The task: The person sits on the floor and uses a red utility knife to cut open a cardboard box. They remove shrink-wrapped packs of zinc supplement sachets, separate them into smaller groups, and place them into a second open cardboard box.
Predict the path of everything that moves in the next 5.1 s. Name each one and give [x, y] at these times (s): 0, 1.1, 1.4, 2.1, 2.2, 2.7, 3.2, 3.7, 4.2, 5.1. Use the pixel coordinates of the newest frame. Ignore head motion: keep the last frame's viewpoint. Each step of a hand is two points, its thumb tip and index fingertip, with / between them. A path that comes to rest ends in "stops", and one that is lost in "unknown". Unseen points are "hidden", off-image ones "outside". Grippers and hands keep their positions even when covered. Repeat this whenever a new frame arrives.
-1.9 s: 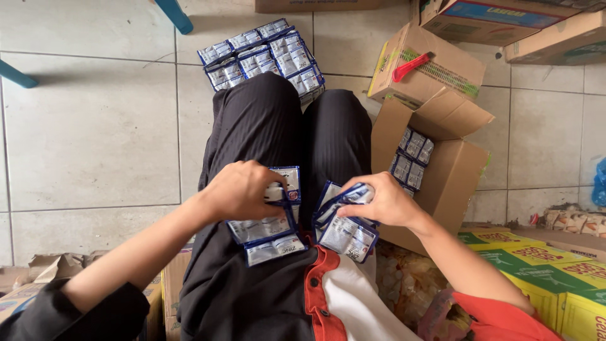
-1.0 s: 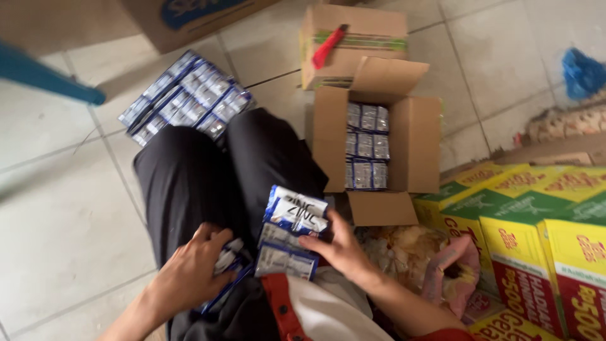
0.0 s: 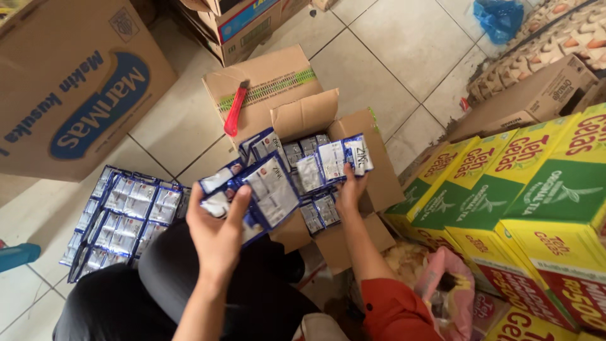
folded bundle of blue-silver Zinc sachets: [332, 162] [320, 181] [317, 179] [317, 179] [317, 179] [317, 179] [316, 180] [305, 181] stops
folded bundle of blue-silver Zinc sachets: [251, 189] [261, 197] [261, 194] [325, 178] [327, 170] [308, 153] [308, 153] [311, 153] [308, 154] [307, 154]
left hand: [248, 190]/[234, 177] [258, 189]/[247, 186] [251, 185]/[244, 180] [290, 211]/[264, 195] [290, 210]/[265, 195] [288, 208]/[264, 193] [282, 200]/[259, 187] [285, 203]/[261, 189] [270, 205]/[244, 191] [285, 205]/[255, 188]
right hand: [347, 162]/[362, 157] [305, 195]/[309, 175] [321, 183]/[293, 181] [326, 180]/[321, 174] [327, 167]/[325, 162] [318, 167]/[322, 159] [300, 184]/[306, 169] [312, 160]/[328, 139] [302, 157]/[323, 143] [326, 153]/[334, 147]

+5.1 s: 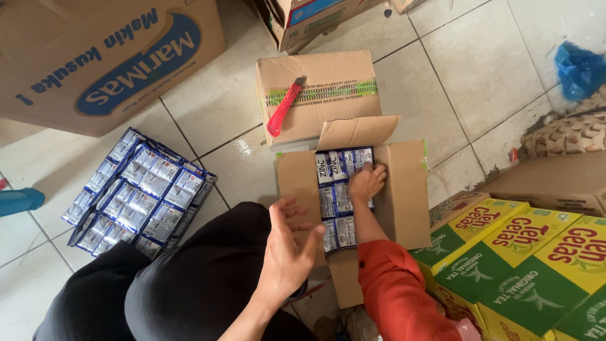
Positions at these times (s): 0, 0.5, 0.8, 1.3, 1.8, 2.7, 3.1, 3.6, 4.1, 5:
large sheet of blue-silver Zinc sachets: [143, 198] [143, 198] [143, 198] [143, 198] [143, 198] [143, 198] [143, 198] [143, 198] [143, 198] [171, 196]
left hand: [321, 228]/[292, 200] [321, 233]/[291, 203] [322, 236]/[291, 203] [317, 232]/[288, 200] [321, 238]/[292, 205] [319, 233]/[289, 202] [314, 218]/[293, 192] [268, 218]/[259, 205] [55, 199]/[38, 185] [191, 219]/[149, 189]
right hand: [359, 164]/[368, 160] [326, 165]/[366, 152] [323, 195]/[337, 190] [319, 199]/[320, 185] [308, 209]/[307, 199] [322, 201]/[346, 185] [320, 200]/[327, 189] [274, 193]/[283, 176] [183, 166]/[182, 147] [208, 178]/[162, 166]

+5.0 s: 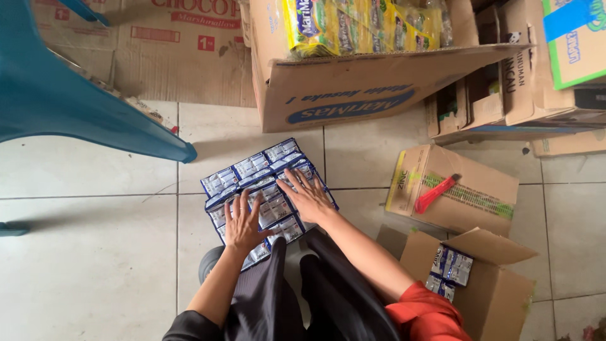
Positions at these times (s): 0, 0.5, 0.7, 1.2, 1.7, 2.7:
large sheet of blue-silver Zinc sachets: [270, 207] [270, 208] [270, 209] [269, 211] [270, 215] [279, 221]
left hand: [274, 235]/[259, 192] [271, 240]/[250, 198] [272, 240]/[251, 198] [251, 187]/[224, 175] [260, 199]/[241, 188] [285, 257]/[270, 219]
right hand: [307, 208]/[278, 178] [305, 211]/[285, 179] [307, 210]/[287, 181] [299, 176]/[307, 149] [283, 191]/[275, 160] [321, 242]/[294, 203]

